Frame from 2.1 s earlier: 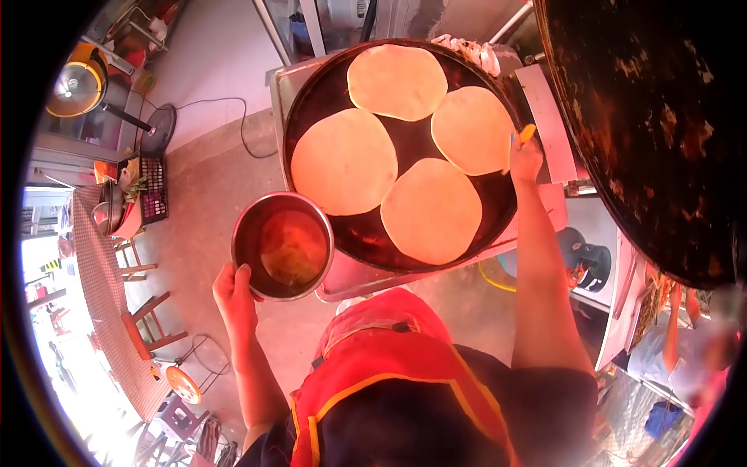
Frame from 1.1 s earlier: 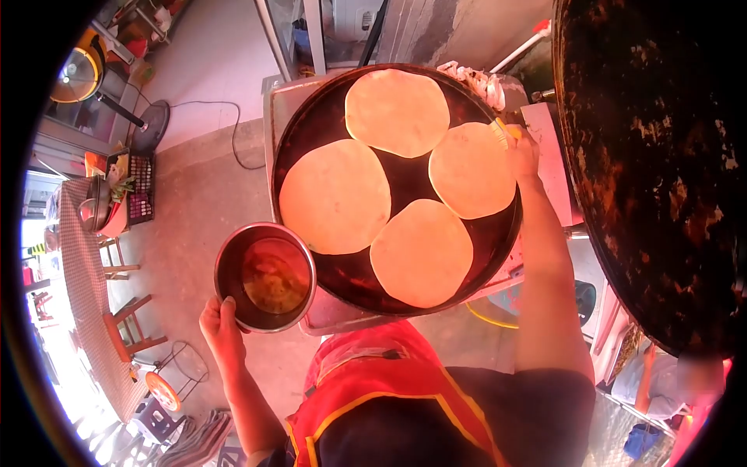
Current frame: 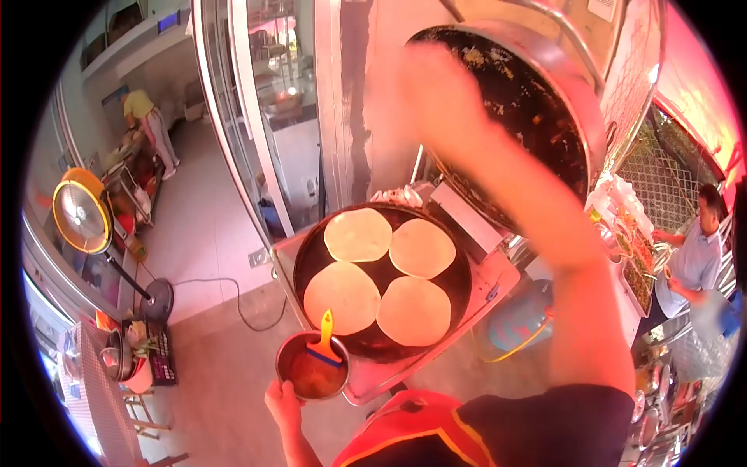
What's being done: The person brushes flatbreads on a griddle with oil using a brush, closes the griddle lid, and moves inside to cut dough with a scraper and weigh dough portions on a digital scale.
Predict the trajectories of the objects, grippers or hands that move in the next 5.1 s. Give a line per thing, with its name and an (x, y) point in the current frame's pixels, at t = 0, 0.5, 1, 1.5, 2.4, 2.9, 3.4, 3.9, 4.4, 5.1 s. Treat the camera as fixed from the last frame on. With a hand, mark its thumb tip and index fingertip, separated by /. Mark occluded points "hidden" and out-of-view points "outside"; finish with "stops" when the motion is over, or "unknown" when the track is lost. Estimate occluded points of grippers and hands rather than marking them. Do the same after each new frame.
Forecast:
steel oil pot: (313, 365) (289, 378) (236, 372) (180, 375) (157, 242) (153, 190) (141, 171) (121, 166) (112, 173) (111, 177)
yellow-handled brush with blue band: (326, 341) (293, 351) (246, 348) (187, 357) (164, 229) (156, 180) (144, 164) (122, 162) (110, 171) (107, 175)
large round metal griddle lid: (519, 123) (504, 113) (458, 159) (335, 254) (123, 120) stops
left hand: (286, 384)/(293, 390) (268, 395)/(275, 400) (212, 384)/(215, 390) (158, 381)/(159, 388) (143, 248)/(143, 254) (142, 195)/(144, 199) (133, 175)/(135, 177) (116, 168)/(118, 169) (110, 173)/(112, 175) (124, 158)/(120, 159)
right hand: (393, 119)/(391, 103) outside (326, 106)/(357, 98) (260, 312)/(268, 303) (273, 295)/(280, 295) (207, 226)/(210, 228) (221, 192)/(222, 193) (194, 160)/(196, 162) (187, 155)/(190, 155) (140, 141)/(140, 142)

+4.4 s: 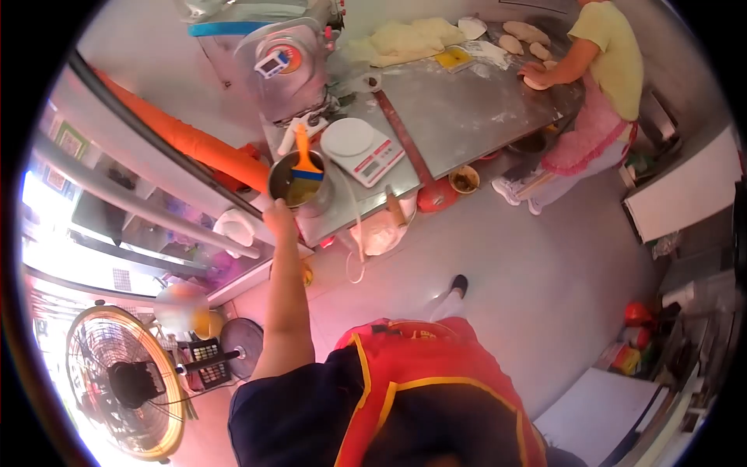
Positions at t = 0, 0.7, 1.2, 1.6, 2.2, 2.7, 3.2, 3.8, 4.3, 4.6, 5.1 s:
yellow-handled brush with blue band: (305, 159) (298, 141) stops
white digital kitchen scale: (361, 149) (361, 149) (355, 154) (351, 161) (363, 118) (416, 114) (396, 127) (394, 138) (407, 112) stops
yellow dough scraper: (453, 57) (453, 57) (453, 57) (453, 57) (453, 57) (453, 57) (453, 57) (446, 61) (457, 54) (477, 73) (464, 91)
left hand: (279, 199)/(285, 205) (421, 129)/(407, 118) (385, 160)/(380, 168) (358, 169)/(362, 173) (387, 114)/(377, 114) (412, 123)/(415, 127) (399, 137)/(404, 140) (414, 128)/(405, 132) (448, 78)/(436, 71) (473, 74)/(464, 75) (462, 89)/(458, 93)
right hand: (488, 376)/(488, 382) (523, 136)/(520, 131) (499, 92)/(495, 90) (489, 90)/(483, 87) (492, 91)/(486, 89) (492, 94)/(487, 93) (487, 82)/(481, 79) (463, 63)/(450, 50) (467, 52)/(464, 49) (483, 64)/(478, 62) (470, 67)/(474, 60)

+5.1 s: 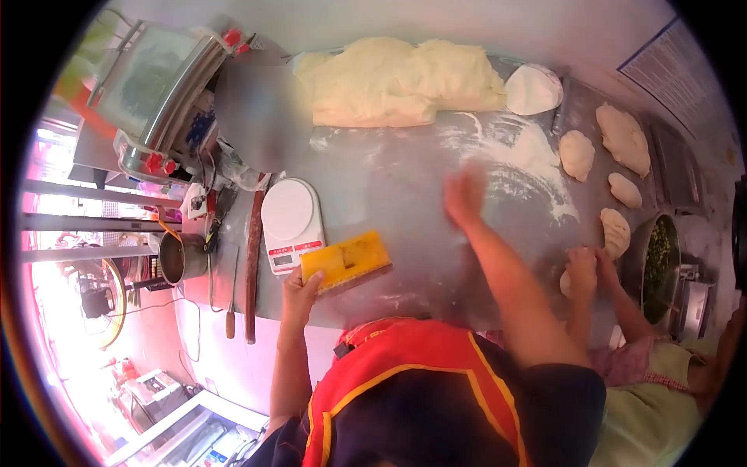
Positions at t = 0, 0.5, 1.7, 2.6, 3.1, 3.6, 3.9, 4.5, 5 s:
yellow dough scraper: (345, 262) (332, 272) (429, 235) (436, 240) (440, 235) (438, 232) (457, 167) (393, 78) (383, 90)
left hand: (322, 274)/(323, 268) (305, 285)/(306, 278) (311, 278)/(298, 264) (308, 271)/(300, 259) (338, 286)/(330, 273) (358, 285)/(342, 262) (359, 242)/(343, 216) (409, 121)/(414, 99) (409, 125)/(414, 108)
right hand: (454, 174)/(476, 161) (379, 246)/(370, 222) (446, 253)/(456, 247) (450, 255)/(460, 247) (452, 251)/(463, 241) (451, 255)/(463, 248) (467, 189)/(474, 186) (419, 80)/(415, 73) (407, 90)/(403, 86)

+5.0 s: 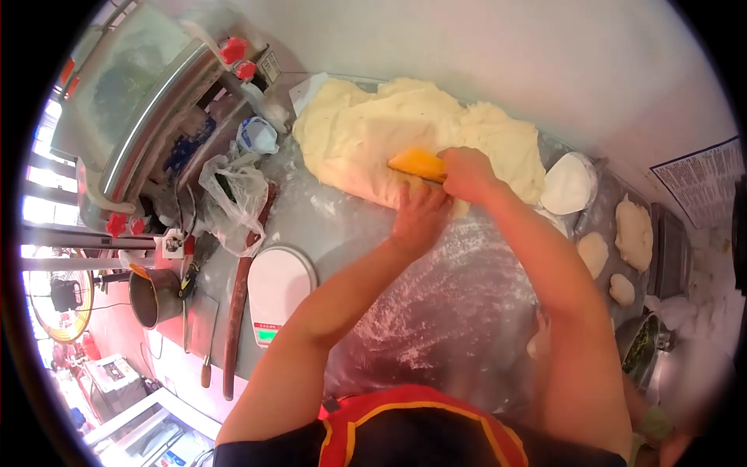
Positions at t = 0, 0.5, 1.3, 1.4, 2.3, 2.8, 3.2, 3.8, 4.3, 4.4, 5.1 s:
yellow dough scraper: (419, 166) (409, 182) (467, 243) (449, 244) (459, 251) (457, 246) (367, 259) (344, 245) (369, 227) (358, 218) (361, 229)
cut dough portion: hidden hidden hidden hidden hidden hidden (362, 259) (361, 270) (387, 345) stops
cut dough portion: hidden hidden hidden hidden hidden hidden hidden hidden (360, 240) (361, 241) (368, 275)
left hand: (440, 217)/(450, 197) (430, 241)/(441, 226) (442, 217)/(448, 201) (434, 229)/(442, 210) (391, 264)/(350, 226) (373, 269)/(345, 226) (369, 282)/(334, 255) (362, 277)/(338, 256) (373, 297)/(351, 271) (367, 262)/(341, 237) (368, 271)/(350, 252)
right hand: (451, 178)/(445, 169) (436, 196)/(435, 186) (462, 248)/(466, 232) (444, 248)/(448, 230) (455, 254)/(481, 220) (461, 255)/(480, 206) (412, 270)/(380, 237) (378, 259)/(354, 226) (408, 243)/(385, 203) (397, 232)/(365, 199) (389, 245)/(371, 212)

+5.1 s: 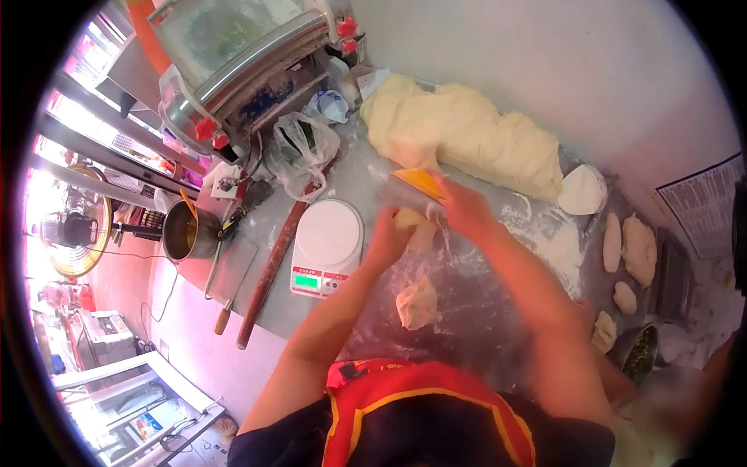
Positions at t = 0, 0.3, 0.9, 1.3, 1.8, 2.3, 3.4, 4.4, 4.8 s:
yellow dough scraper: (420, 183) (458, 163) (400, 148) (404, 166) (502, 196) (417, 119) (385, 127) (446, 199) (433, 192)
cut dough portion: (414, 230) (410, 259) stops
cut dough portion: hidden (423, 176) (422, 174) (414, 185) (467, 270) stops
left hand: (414, 227)/(400, 212) (415, 231)/(398, 208) (425, 173)/(408, 175) (425, 182)/(413, 184) (457, 244)/(448, 229) (423, 146)/(381, 134) (402, 159)/(381, 144) (400, 153)/(371, 144) (365, 148)/(366, 141)
right hand: (440, 200)/(431, 170) (478, 180)/(472, 149) (423, 158)/(412, 142) (429, 180)/(423, 160) (510, 208)/(521, 194) (439, 133)/(442, 119) (407, 147)/(401, 126) (445, 201)/(450, 183) (443, 200)/(447, 181)

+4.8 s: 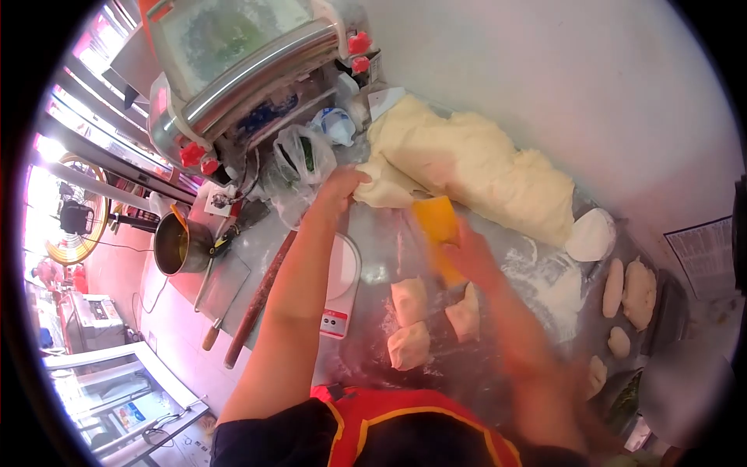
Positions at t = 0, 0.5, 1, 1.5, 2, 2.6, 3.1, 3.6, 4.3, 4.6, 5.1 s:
yellow dough scraper: (438, 236) (389, 169) (362, 181) (486, 238) (521, 256) (380, 147) (407, 174) (527, 342) (498, 400) (499, 397) (502, 393)
cut dough portion: hidden (381, 199) (379, 212) (379, 253) (450, 268) stops
cut dough portion: hidden hidden hidden hidden hidden (391, 185) (411, 226) (423, 296) (450, 365) stops
left hand: (370, 179)/(372, 168) (384, 202)/(355, 176) (374, 210)/(358, 196) (373, 238)/(370, 212) (404, 219)/(387, 195) (386, 178)/(369, 159) (402, 225)/(387, 204) (407, 284)/(426, 287) (413, 353)/(402, 329) (417, 364)/(410, 337) (400, 368)/(408, 353)
right hand: (448, 246)/(454, 225) (413, 190)/(416, 173) (389, 198)/(385, 182) (491, 259)/(508, 244) (519, 276)/(539, 254) (405, 164)/(384, 130) (424, 190)/(428, 147) (527, 356)/(563, 338) (501, 404)/(533, 390) (501, 400)/(529, 387) (501, 397)/(529, 384)

